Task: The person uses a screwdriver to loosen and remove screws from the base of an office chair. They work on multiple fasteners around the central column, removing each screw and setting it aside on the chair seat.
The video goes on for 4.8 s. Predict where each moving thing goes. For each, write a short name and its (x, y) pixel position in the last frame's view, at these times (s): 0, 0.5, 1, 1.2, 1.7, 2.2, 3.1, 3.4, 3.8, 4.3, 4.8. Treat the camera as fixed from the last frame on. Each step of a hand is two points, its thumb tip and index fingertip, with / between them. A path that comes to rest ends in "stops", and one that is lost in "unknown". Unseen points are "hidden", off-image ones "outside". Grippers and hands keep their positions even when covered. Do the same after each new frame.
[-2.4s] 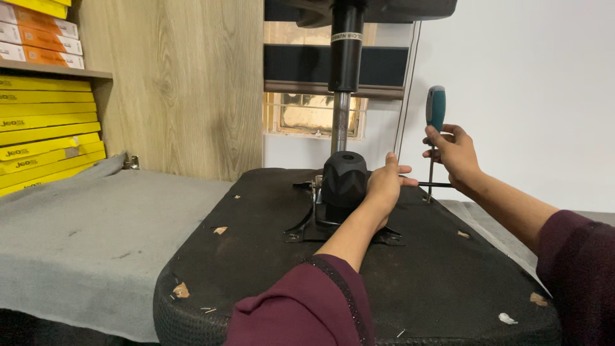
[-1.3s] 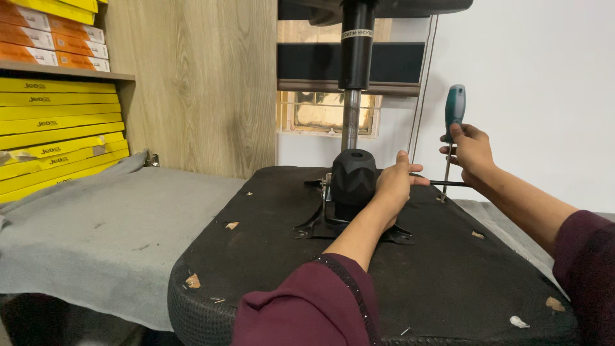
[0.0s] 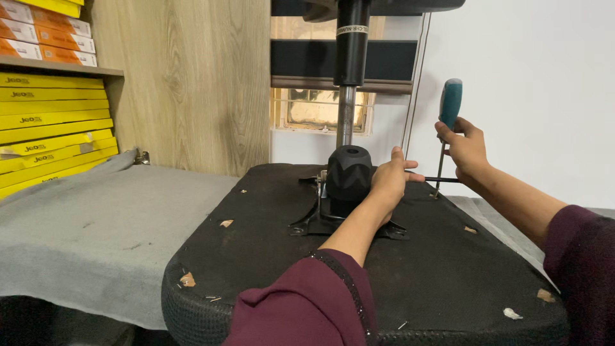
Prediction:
teal-handled screwdriver: (445, 133) (450, 134) (450, 133) (452, 134) (445, 135) (442, 135) (452, 138) (456, 164) (453, 174) stops
right hand: (439, 125)/(443, 123) (445, 125)/(452, 122) (446, 124)/(445, 126) (448, 122)/(445, 126) (442, 123)/(439, 125) (434, 128)/(440, 128) (431, 137)/(439, 139) (433, 175)/(446, 175) (436, 181)/(438, 189) (436, 176)/(439, 181) (434, 187)/(440, 189)

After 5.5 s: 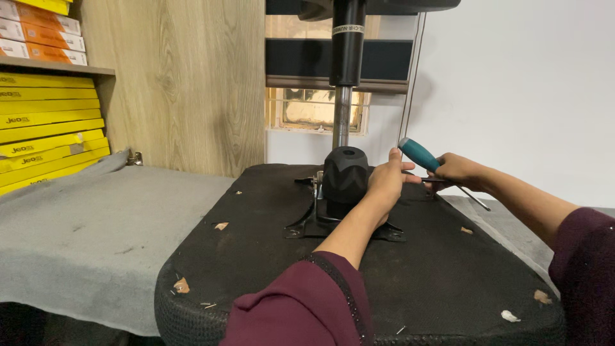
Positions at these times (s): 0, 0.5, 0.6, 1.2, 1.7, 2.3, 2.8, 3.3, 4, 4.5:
teal-handled screwdriver: (440, 171) (443, 172) (443, 172) (448, 174) (445, 167) (532, 174) (542, 222) (520, 180) (453, 186) (453, 191)
small metal screw: hidden hidden hidden (431, 193) (460, 191) (498, 189) (510, 241) hidden hidden hidden
left hand: (394, 149)/(416, 167) (395, 151)/(416, 168) (395, 150)/(416, 167) (395, 150)/(416, 167) (395, 150)/(416, 167) (434, 197)/(423, 189) (446, 217)/(446, 214) (424, 215)/(435, 216) (397, 206)/(402, 187) (386, 206)/(387, 195)
right hand: (431, 174)/(431, 179) (435, 178)/(430, 180) (433, 179)/(432, 182) (433, 180)/(432, 186) (434, 176)/(433, 174) (501, 185)/(512, 181) (511, 230)/(518, 229) (496, 167)/(508, 172) (428, 167)/(434, 173) (430, 181)/(430, 182)

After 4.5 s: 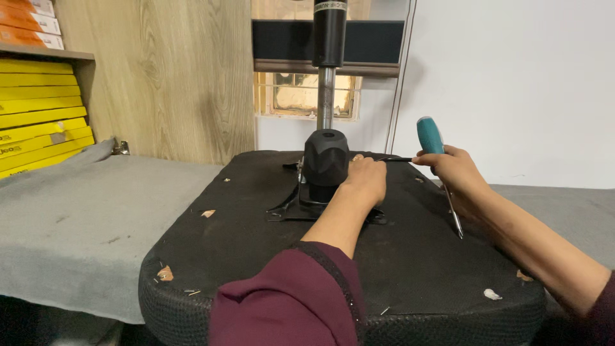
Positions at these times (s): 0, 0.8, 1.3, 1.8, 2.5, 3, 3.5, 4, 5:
teal-handled screwdriver: (439, 172) (425, 176) (429, 173) (449, 157) (451, 150) (441, 170) (425, 181) (416, 184) (416, 128)
black chair base with column and tilt mechanism: (325, 108) (286, 108) (285, 110) (288, 108) (289, 109) (295, 110) (294, 108) (307, 112) (323, 115)
left hand: (375, 189)/(376, 178) (325, 167)/(324, 164) (339, 176)/(336, 165) (345, 144)/(345, 143) (378, 142)/(362, 178) (332, 98)/(324, 103) (293, 110)/(286, 101) (300, 111)/(302, 103) (318, 103)/(331, 106)
right hand: (417, 162)/(417, 163) (398, 171)/(397, 172) (405, 165)/(404, 165) (429, 133)/(429, 145) (470, 116)/(448, 147) (423, 150)/(420, 160) (398, 177)/(398, 177) (395, 194)/(391, 190) (428, 114)/(422, 120)

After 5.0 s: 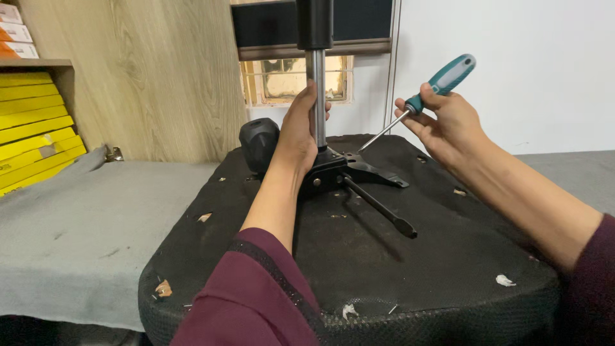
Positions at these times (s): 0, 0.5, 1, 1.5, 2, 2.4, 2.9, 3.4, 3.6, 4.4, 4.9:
teal-handled screwdriver: (415, 105) (373, 126) (371, 124) (368, 123) (374, 126) (380, 126) (379, 124) (375, 122) (378, 124) (376, 125) (381, 126)
left hand: (310, 86)/(324, 88) (313, 82)/(329, 88) (316, 84)/(331, 96) (316, 87)/(330, 102) (317, 86)/(329, 98) (329, 98)/(311, 63) (369, 154)/(360, 136) (356, 147)/(357, 138) (367, 151)/(361, 140) (358, 148)/(359, 145) (363, 143)/(361, 140)
right hand: (427, 89)/(422, 95) (378, 113)/(378, 109) (381, 109)/(379, 107) (379, 109)/(373, 113) (381, 114)/(379, 110) (388, 114)/(383, 112) (377, 107)/(375, 115) (414, 78)/(408, 67) (405, 75)/(405, 72) (415, 79)/(399, 76) (408, 75)/(406, 89)

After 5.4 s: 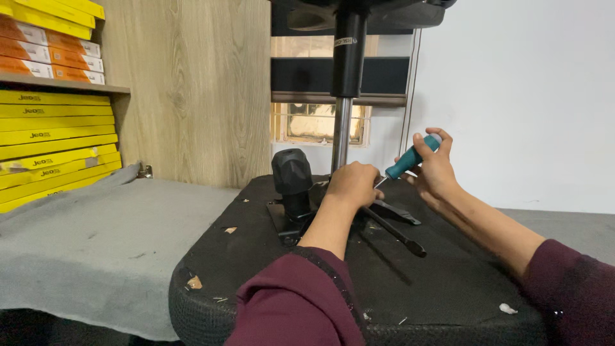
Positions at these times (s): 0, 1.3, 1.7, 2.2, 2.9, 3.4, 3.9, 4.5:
teal-handled screwdriver: (395, 171) (395, 177) (388, 169) (383, 166) (383, 167) (382, 167) (387, 170) (386, 169)
left hand: (378, 197)/(371, 186) (374, 197)/(368, 188) (368, 189)/(368, 182) stops
right hand: (417, 136)/(426, 130) (421, 146)/(426, 141) (426, 138)/(423, 123) (422, 133)/(409, 120) (418, 136)/(420, 120) (416, 137)/(419, 116) (427, 146)/(423, 126) (420, 139)/(416, 133)

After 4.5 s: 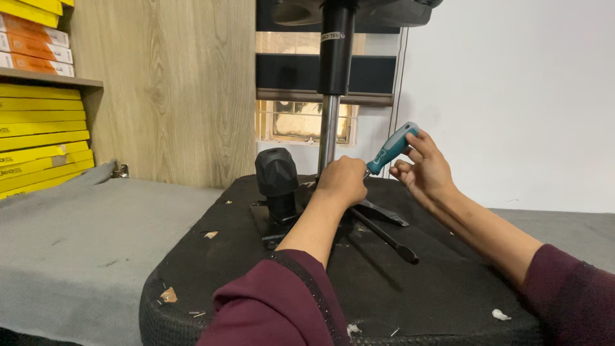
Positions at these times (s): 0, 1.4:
right hand: (410, 135)/(405, 129) (392, 129)/(388, 125)

